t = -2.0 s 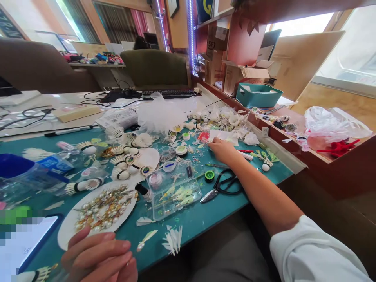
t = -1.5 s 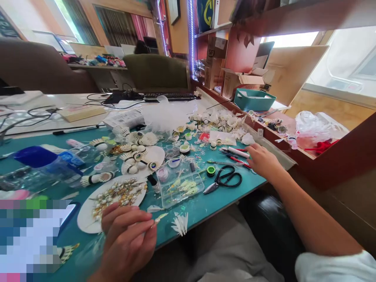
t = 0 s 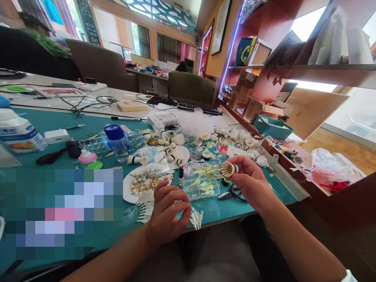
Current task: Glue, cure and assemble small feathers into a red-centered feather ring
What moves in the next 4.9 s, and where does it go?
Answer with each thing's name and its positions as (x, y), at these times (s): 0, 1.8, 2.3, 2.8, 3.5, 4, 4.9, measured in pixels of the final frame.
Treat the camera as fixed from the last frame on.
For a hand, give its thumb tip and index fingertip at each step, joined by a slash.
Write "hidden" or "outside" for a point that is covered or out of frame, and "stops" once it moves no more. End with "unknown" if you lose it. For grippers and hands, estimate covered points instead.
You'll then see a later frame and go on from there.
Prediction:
trimmed shuttlecock ornament with pearl and feather tassel: (229, 168) (241, 156) (266, 145) (241, 164) (232, 163) (233, 160) (201, 198)
right hand: (229, 175)/(229, 163) (244, 160)/(243, 152) (264, 151)/(266, 141) (240, 163)/(233, 158) (234, 164)/(228, 162) (235, 162)/(232, 164) (214, 204)/(210, 198)

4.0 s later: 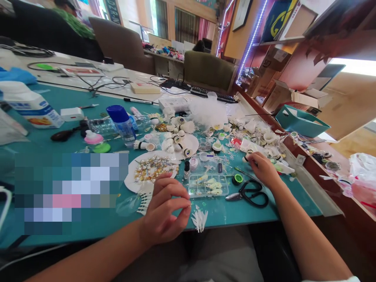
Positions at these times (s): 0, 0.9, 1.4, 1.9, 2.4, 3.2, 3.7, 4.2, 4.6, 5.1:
trimmed shuttlecock ornament with pearl and feather tassel: (248, 157) (207, 205) (192, 189) (191, 185) (192, 185) (192, 186) (194, 190) (196, 195) (196, 197) (193, 199)
red-handled pliers: (265, 177) (265, 177) (265, 176) (265, 175) (262, 173) (256, 166) (258, 164) (278, 147) (307, 148) (238, 226)
left hand: (184, 201)/(189, 208) (200, 218)/(209, 231) (188, 199)/(193, 208) (188, 194)/(191, 202) (189, 195)/(192, 203) (190, 197)/(194, 204) (191, 199)/(196, 207) (194, 204)/(198, 213) (194, 204)/(195, 214) (191, 209)/(192, 219)
right hand: (251, 160)/(246, 161) (222, 213)/(218, 207) (253, 165)/(250, 163) (265, 170)/(260, 169) (261, 168)/(258, 167) (255, 171)/(258, 174) (262, 172)/(266, 174) (278, 147)/(278, 148) (312, 145)/(300, 129) (235, 222)/(225, 195)

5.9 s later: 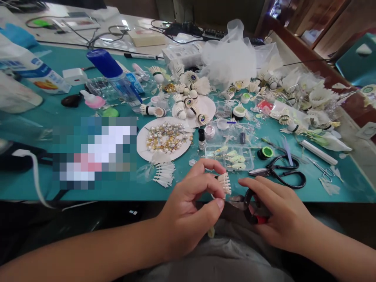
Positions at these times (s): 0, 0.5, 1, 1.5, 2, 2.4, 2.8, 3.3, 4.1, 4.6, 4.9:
trimmed shuttlecock ornament with pearl and feather tassel: (223, 183) (222, 172) (225, 161) (226, 146) (242, 151) (249, 160) (247, 159) (247, 161) (248, 162) (244, 161) (242, 161)
red-handled pliers: (249, 206) (250, 197) (262, 183) (260, 184) (264, 184) (267, 187) (265, 181) stops
left hand: (217, 198)/(221, 209) (215, 186)/(221, 194) (226, 170)/(235, 178) (221, 153)/(226, 164) (235, 162)/(247, 174) (243, 171)/(253, 182) (243, 171)/(249, 179) (242, 173)/(254, 181) (242, 173)/(259, 183) (239, 173)/(252, 182) (239, 170)/(251, 181)
right hand: (261, 208)/(240, 184) (259, 194)/(244, 175) (260, 174)/(264, 153) (258, 176)/(256, 157) (263, 179)/(263, 157) (266, 180)/(267, 157) (269, 179)/(267, 153) (268, 179)/(266, 154) (272, 181)/(263, 160) (272, 182)/(261, 161) (271, 182)/(260, 160)

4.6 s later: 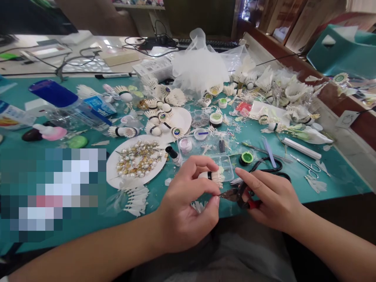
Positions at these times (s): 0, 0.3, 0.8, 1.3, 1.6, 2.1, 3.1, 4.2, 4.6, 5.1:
trimmed shuttlecock ornament with pearl and feather tassel: (213, 177) (212, 176) (212, 177) (212, 176) (212, 175) (212, 175) (212, 180) (212, 177) (212, 179) (220, 187)
left hand: (209, 192)/(220, 201) (209, 188)/(221, 199) (209, 188)/(223, 199) (210, 187)/(223, 197) (209, 187)/(223, 196) (210, 187)/(223, 195) (209, 190)/(217, 203) (211, 189)/(222, 196) (211, 191)/(220, 203) (211, 199)/(220, 214)
right hand: (252, 192)/(234, 172) (251, 191)/(233, 171) (251, 191)/(234, 170) (251, 190)/(234, 170) (251, 191)/(234, 171) (253, 193)/(234, 170) (252, 194)/(235, 178) (255, 196)/(235, 176) (257, 195)/(235, 177) (256, 194)/(236, 180)

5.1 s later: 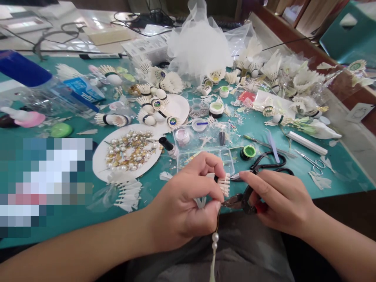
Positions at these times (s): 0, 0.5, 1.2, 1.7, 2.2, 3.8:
red-handled pliers: (245, 201) (246, 200) (277, 145) (281, 138) (283, 145) (305, 161)
left hand: (210, 197)/(219, 214) (213, 196)/(222, 211) (213, 193)/(226, 211) (213, 192)/(226, 210) (214, 194)/(226, 212) (227, 209)/(237, 222)
right hand: (259, 191)/(238, 176) (258, 189)/(239, 173) (269, 147)/(272, 125) (274, 141)/(280, 123) (276, 150)/(281, 132) (234, 216)/(225, 215)

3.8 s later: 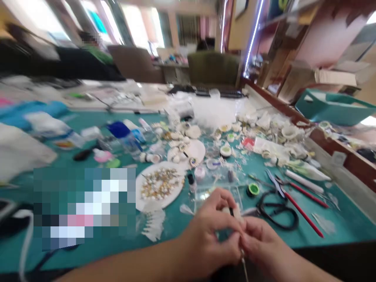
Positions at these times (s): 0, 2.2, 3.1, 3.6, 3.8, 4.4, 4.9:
left hand: (237, 234)/(245, 245) (239, 231)/(238, 227) (239, 233)/(243, 230) (236, 228)/(245, 232) (238, 229)/(243, 230) (236, 226)/(243, 224) (231, 220)/(242, 221)

